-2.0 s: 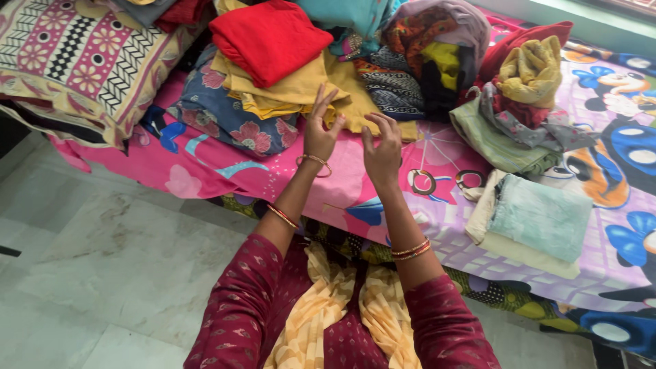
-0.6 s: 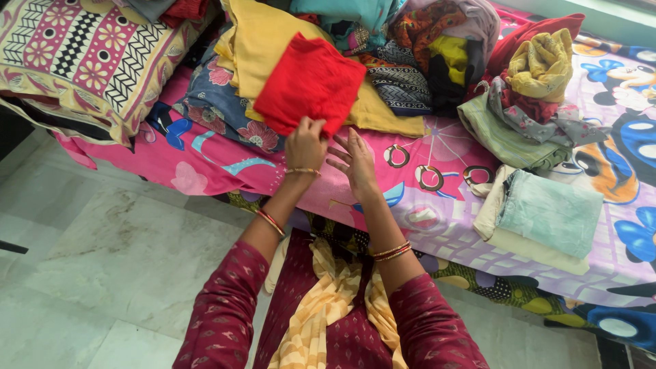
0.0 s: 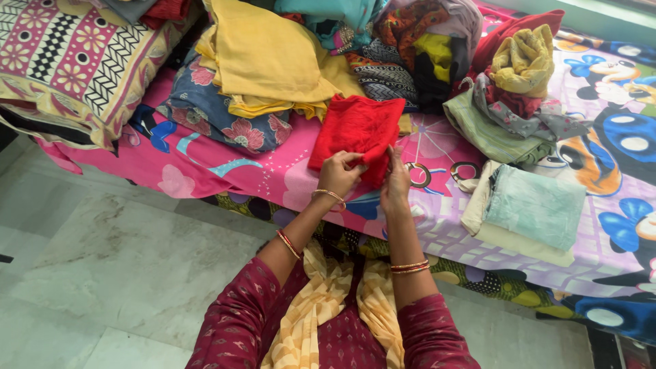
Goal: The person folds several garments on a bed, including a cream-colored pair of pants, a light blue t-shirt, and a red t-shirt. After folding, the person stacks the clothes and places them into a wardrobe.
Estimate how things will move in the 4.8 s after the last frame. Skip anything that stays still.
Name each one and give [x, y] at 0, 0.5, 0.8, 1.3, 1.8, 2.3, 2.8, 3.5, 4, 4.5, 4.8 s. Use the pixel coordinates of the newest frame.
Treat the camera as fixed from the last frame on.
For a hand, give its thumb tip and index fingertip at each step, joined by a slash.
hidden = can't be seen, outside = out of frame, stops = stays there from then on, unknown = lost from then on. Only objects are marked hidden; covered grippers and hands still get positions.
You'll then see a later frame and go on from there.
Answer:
red t-shirt: [358, 135] [381, 142] [384, 151] [381, 150] [382, 149] [382, 150] [382, 150] [380, 155] [384, 166] [376, 169] [376, 169]
left hand: [366, 166]/[363, 154] [328, 136]/[328, 137] [320, 169]/[312, 167] [380, 193]/[365, 159] [363, 172]/[368, 156] [354, 152]/[331, 144] [349, 157]/[342, 144] [303, 159]/[292, 147] [290, 183]/[270, 170] [281, 194]/[265, 185] [286, 193]/[269, 191]
right hand: [397, 149]/[384, 143] [436, 170]/[441, 151] [456, 171]/[452, 154] [410, 166]/[419, 156] [411, 168]/[420, 155] [411, 167]/[421, 156] [419, 167]/[450, 159] [471, 159]/[484, 139] [388, 176]/[400, 163] [334, 222]/[339, 183] [334, 219]/[339, 182]

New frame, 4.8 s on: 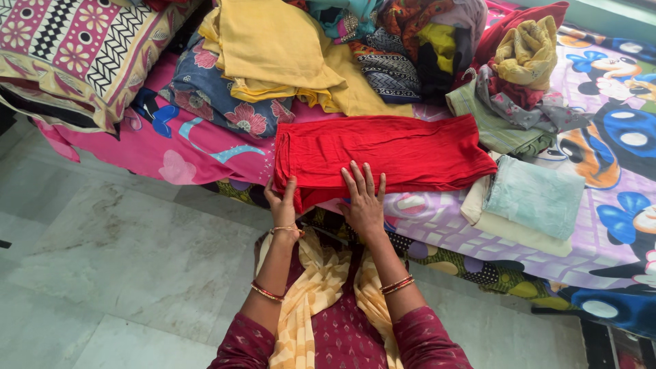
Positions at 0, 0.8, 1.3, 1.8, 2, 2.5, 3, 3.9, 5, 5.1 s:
red t-shirt: [381, 156] [378, 160] [366, 164] [373, 162] [380, 160] [393, 155] [402, 156] [404, 159] [400, 157] [399, 157]
left hand: [291, 179]/[273, 177] [285, 184]/[278, 176] [273, 192]/[267, 187] [295, 173]/[286, 167] [313, 167]/[301, 160] [360, 155]/[351, 148] [371, 163]/[372, 152] [401, 180]/[393, 153] [405, 175]/[397, 146] [406, 175]/[397, 145]
right hand: [337, 206]/[344, 169] [334, 203]/[344, 169] [329, 210]/[329, 176] [319, 209]/[342, 171] [321, 204]/[353, 166] [338, 187]/[367, 151] [386, 178]/[397, 152] [397, 188]/[418, 171] [454, 169]/[473, 172] [449, 163]/[462, 162]

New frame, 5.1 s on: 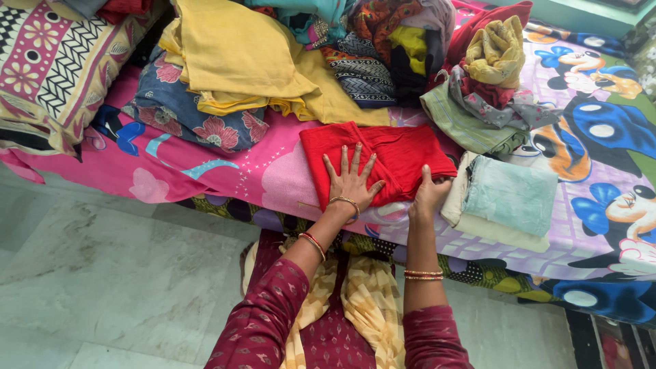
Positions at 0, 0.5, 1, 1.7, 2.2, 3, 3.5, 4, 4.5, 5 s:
red t-shirt: [376, 163] [365, 156] [346, 156] [343, 162] [348, 165] [346, 166] [341, 168] [339, 164] [342, 165] [346, 168]
left hand: [384, 182]/[374, 152] [383, 181]/[374, 151] [373, 188]/[365, 163] [336, 148]/[326, 144] [333, 150]/[332, 146] [331, 154]/[321, 146] [323, 157]/[307, 147] [343, 174]/[320, 149] [344, 176]/[313, 152] [337, 182]/[318, 156]
right hand: [427, 165]/[440, 163] [409, 157]/[407, 151] [375, 177]/[373, 164] [370, 187]/[378, 160] [391, 186]/[403, 177] [385, 177]/[387, 163] [352, 183]/[357, 158] [351, 182]/[357, 158] [374, 174]/[386, 158] [379, 180]/[383, 161]

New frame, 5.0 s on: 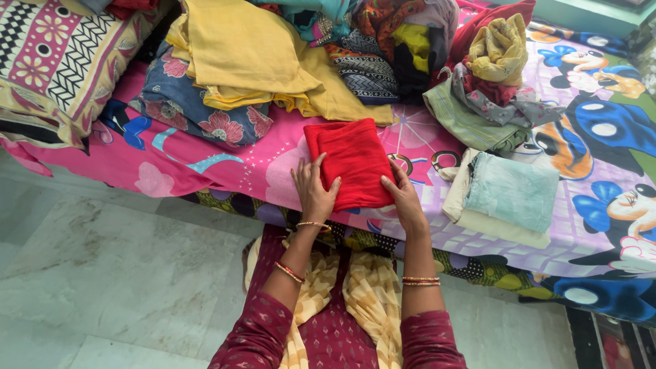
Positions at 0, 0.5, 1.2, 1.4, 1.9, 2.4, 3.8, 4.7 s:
red t-shirt: [350, 164] [375, 175] [473, 187] [512, 182] [523, 183] [516, 190] [493, 194] [395, 159]
folded cream pants: [488, 221] [488, 221] [488, 221] [488, 221] [488, 221] [488, 221] [477, 225] [378, 197]
left hand: [340, 179]/[322, 152] [351, 191]/[353, 160] [451, 209]/[415, 164] [475, 209]/[436, 162] [471, 201]/[465, 183] [491, 162]/[471, 142] [480, 177]/[467, 172] [373, 149]/[366, 135]
right hand: [382, 177]/[387, 158] [399, 201]/[409, 175] [482, 215]/[501, 201] [534, 207]/[554, 190] [558, 180]/[574, 164] [558, 176]/[591, 176] [520, 188]/[525, 185] [419, 156]/[439, 145]

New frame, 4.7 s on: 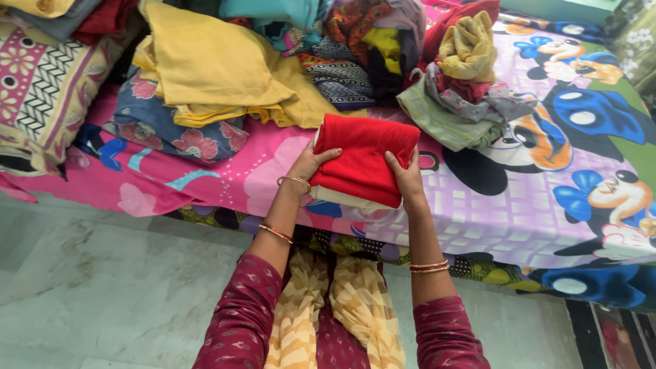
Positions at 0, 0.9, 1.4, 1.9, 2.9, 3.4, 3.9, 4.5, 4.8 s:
red t-shirt: [365, 158] [362, 162] [359, 159] [353, 152] [360, 136] [345, 137] [270, 151] [108, 220] outside
folded cream pants: [346, 198] [319, 170] [329, 47] [334, 19] [345, 52] [340, 59] [234, 105] outside outside
left hand: [340, 150]/[334, 136] [335, 157]/[325, 139] [331, 155]/[316, 133] [327, 149]/[309, 125] [340, 113]/[324, 126] [314, 120]/[307, 135] [216, 145]/[220, 162] outside/[47, 267] outside
right hand: [387, 154]/[409, 140] [389, 161]/[398, 149] [386, 166]/[398, 153] [382, 158]/[395, 148] [386, 121]/[382, 129] [372, 116]/[364, 130] [294, 123]/[290, 137] [132, 166]/[141, 182] [25, 209]/[46, 224]

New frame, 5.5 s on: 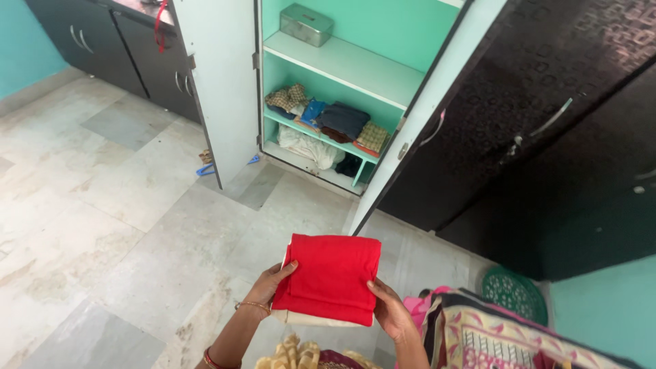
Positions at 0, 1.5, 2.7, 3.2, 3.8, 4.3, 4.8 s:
red t-shirt: [329, 278] [306, 82] outside outside outside outside outside
folded cream pants: [311, 320] [307, 122] outside outside outside outside outside
left hand: [293, 261]/[299, 264] [280, 82]/[269, 89] outside outside outside outside outside
right hand: [369, 280]/[362, 271] [335, 69]/[328, 77] outside outside outside outside outside

